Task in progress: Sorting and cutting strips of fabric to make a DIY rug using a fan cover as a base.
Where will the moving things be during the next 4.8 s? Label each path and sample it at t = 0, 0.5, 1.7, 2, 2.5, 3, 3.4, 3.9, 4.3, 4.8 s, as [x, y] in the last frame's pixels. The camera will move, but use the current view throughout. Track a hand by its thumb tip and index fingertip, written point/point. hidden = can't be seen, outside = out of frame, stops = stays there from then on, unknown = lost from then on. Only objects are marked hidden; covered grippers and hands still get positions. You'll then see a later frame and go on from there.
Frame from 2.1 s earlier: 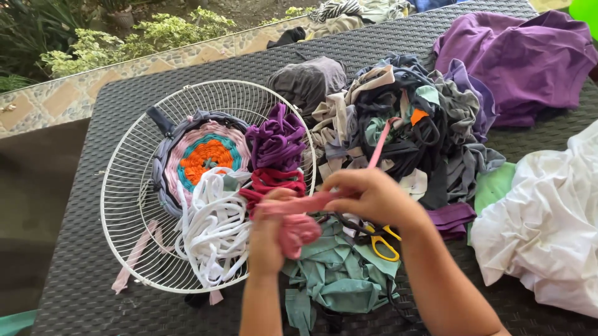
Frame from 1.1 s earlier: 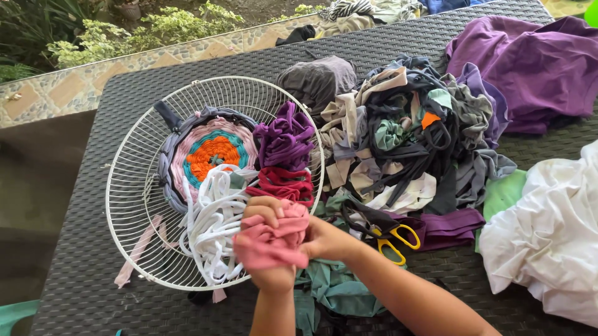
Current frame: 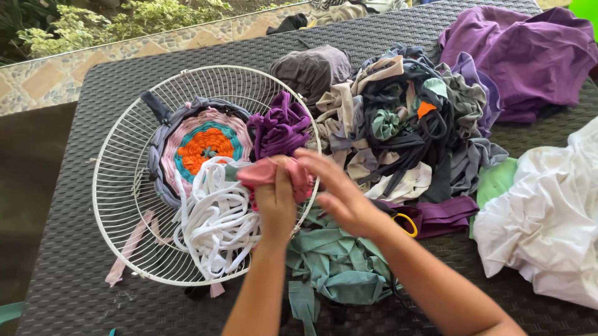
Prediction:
pink fabric strip bundle: [278, 175] [241, 125] [226, 139] stops
black fabric strip: [372, 209] [372, 209] [341, 188] [353, 185] [461, 153] [452, 138] [445, 163] hidden hidden hidden
crumpled green fabric scraps: [384, 124] [388, 124] [392, 156] [392, 156] [392, 156] [392, 156] [392, 156] [398, 150] [401, 155] [401, 155]
left hand: [275, 173]/[289, 187] [261, 146]/[246, 125] [339, 180]/[343, 174] [348, 188]/[341, 170] [391, 216]/[389, 208] [364, 211]/[371, 208] [366, 201]/[361, 181] [380, 216]/[387, 202] [411, 258]/[397, 250] [363, 198]/[365, 186]
right hand: [316, 203]/[297, 166] [382, 153]/[384, 132] [406, 190]/[400, 183] [374, 198]/[371, 186] [500, 139]/[495, 135] [514, 138]/[505, 132] [500, 151]/[489, 158] [411, 178]/[401, 173] [353, 199]/[351, 173] [390, 178]/[386, 172]

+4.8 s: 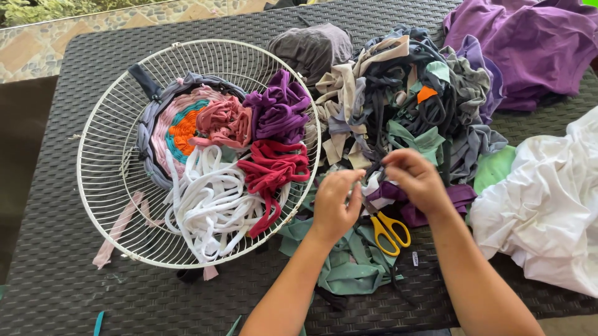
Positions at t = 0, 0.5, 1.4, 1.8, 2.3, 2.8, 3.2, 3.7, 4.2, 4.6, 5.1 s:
long green fabric strip bundle: [353, 257] [371, 183] [366, 188] [375, 180] [373, 167] [373, 170] [389, 156] [391, 172] [435, 148] [376, 185] [412, 169]
left hand: [362, 190]/[364, 178] [357, 196]/[357, 180] [363, 201]/[376, 192] [363, 208]/[366, 203] [336, 174]/[343, 163] [353, 164]/[359, 161] [343, 180]/[345, 169] [392, 169]/[398, 159] [323, 174]/[327, 176] [374, 173]/[367, 174] [365, 182]/[363, 180]
right hand: [390, 170]/[386, 164] [410, 162]/[405, 159] [367, 220]/[356, 190] [413, 168]/[409, 159] [428, 159]/[417, 141] [401, 166]/[384, 146] [423, 132]/[409, 130] [395, 147]/[385, 139] [565, 74]/[564, 74] [378, 194]/[366, 172] [431, 140]/[426, 124]

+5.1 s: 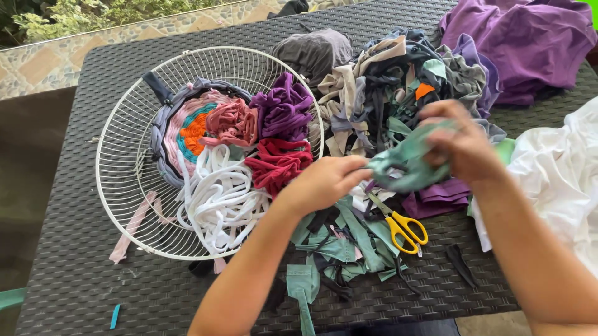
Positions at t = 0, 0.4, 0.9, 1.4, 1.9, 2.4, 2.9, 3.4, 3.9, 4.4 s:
long green fabric strip bundle: [411, 161] [462, 127] [455, 133] [396, 182] [412, 151] [374, 153] [284, 152] [248, 192] stops
wide green fabric strips: [346, 241] [346, 241] [346, 241] [346, 241] [346, 241] [346, 241] [350, 227] [367, 175] [387, 172] [427, 137]
left hand: [367, 176]/[366, 174] [334, 168]/[337, 171] [334, 166]/[338, 164] [363, 179]/[362, 175] [384, 189]/[366, 126] [354, 161]/[373, 152] [281, 146]/[274, 135] [384, 193]/[367, 153] [343, 202]/[350, 203] [325, 185]/[329, 185]
right hand: [432, 135]/[427, 120] [535, 92]/[532, 106] [500, 113]/[487, 113] [400, 182]/[396, 175] [413, 150]/[415, 140] [376, 152]/[376, 133] [357, 208]/[352, 196] [394, 125]/[387, 125] [453, 119]/[457, 97] [533, 83]/[521, 96]

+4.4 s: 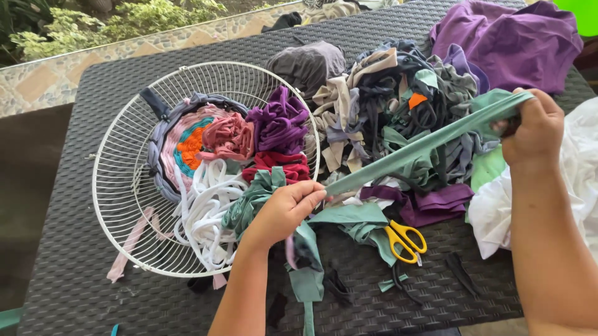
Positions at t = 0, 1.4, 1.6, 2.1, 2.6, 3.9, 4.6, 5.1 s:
wide green fabric strips: [420, 147] [320, 218] [310, 231] [316, 238] [341, 223] [322, 230] [340, 222] [346, 216]
left hand: [322, 196]/[325, 196] [283, 176]/[292, 169] [287, 180]/[298, 186] [318, 216]/[313, 216] [353, 183]/[344, 162] [315, 184]/[311, 159] [344, 197]/[337, 183] [348, 211]/[340, 188]
right hand: [520, 89]/[509, 102] [350, 218]/[335, 207] [352, 237]/[345, 215] [347, 197]/[344, 192] [362, 165]/[355, 155] [340, 199]/[334, 187] [361, 199]/[359, 190] [371, 193]/[360, 198]

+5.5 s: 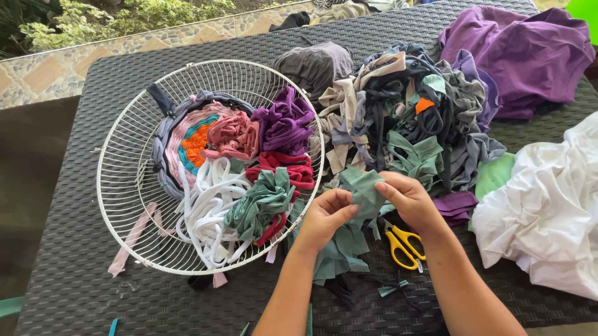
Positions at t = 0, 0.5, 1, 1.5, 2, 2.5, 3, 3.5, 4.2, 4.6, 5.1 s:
wide green fabric strips: [357, 205] [354, 215] [357, 219] [357, 216] [372, 210] [355, 204] [338, 219] [343, 213] [354, 225] [351, 227] [342, 227]
yellow-handled scissors: [401, 243] [401, 243] [401, 243] [401, 243] [401, 243] [401, 243] [402, 248] [409, 227] [383, 187] [378, 187] [390, 203]
left hand: [353, 209]/[352, 200] [322, 210]/[326, 215] [354, 207]/[361, 206] [364, 207]/[357, 202] [351, 238]/[342, 245] [357, 214]/[353, 193] [323, 187]/[322, 181] [385, 223]/[388, 217] [361, 209]/[365, 191] [360, 208]/[359, 184] [342, 199]/[342, 196]
right hand: [379, 188]/[370, 192] [419, 194]/[392, 184] [368, 197]/[368, 184] [367, 199]/[365, 190] [419, 164]/[418, 162] [389, 188]/[387, 185] [388, 231]/[388, 223] [416, 225]/[415, 218] [375, 207]/[368, 181] [370, 209]/[368, 187] [397, 231]/[381, 197]

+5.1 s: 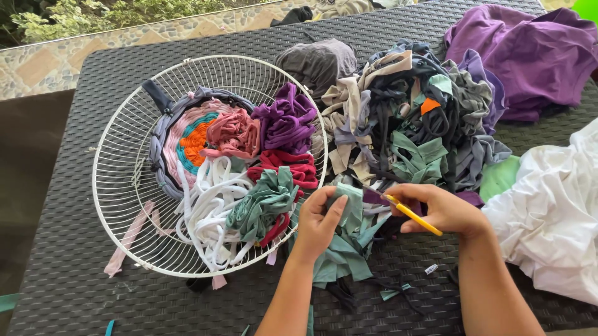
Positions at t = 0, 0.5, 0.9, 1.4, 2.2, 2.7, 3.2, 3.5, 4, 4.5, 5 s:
yellow-handled scissors: [397, 206] [388, 210] [389, 209] [390, 208] [393, 210] [394, 213] [390, 217] [385, 219] [378, 218] [379, 220] [443, 163]
left hand: [345, 200]/[345, 197] [341, 198]/[341, 194] [341, 196]/[341, 191] [341, 195]/[338, 192] [345, 199]/[342, 197] [346, 203]/[343, 198] [347, 206]/[344, 190] [347, 210]/[349, 202] [349, 212]/[351, 204] [358, 217]/[360, 211] [376, 228]/[380, 214]
right hand: [400, 234]/[383, 198] [387, 239]/[376, 206] [387, 236]/[378, 205] [388, 232]/[380, 205] [391, 231]/[387, 205] [390, 233]/[386, 210] [390, 241]/[383, 217] [391, 247]/[378, 223] [387, 244]/[368, 223] [395, 243]/[369, 228] [434, 173]/[442, 144]

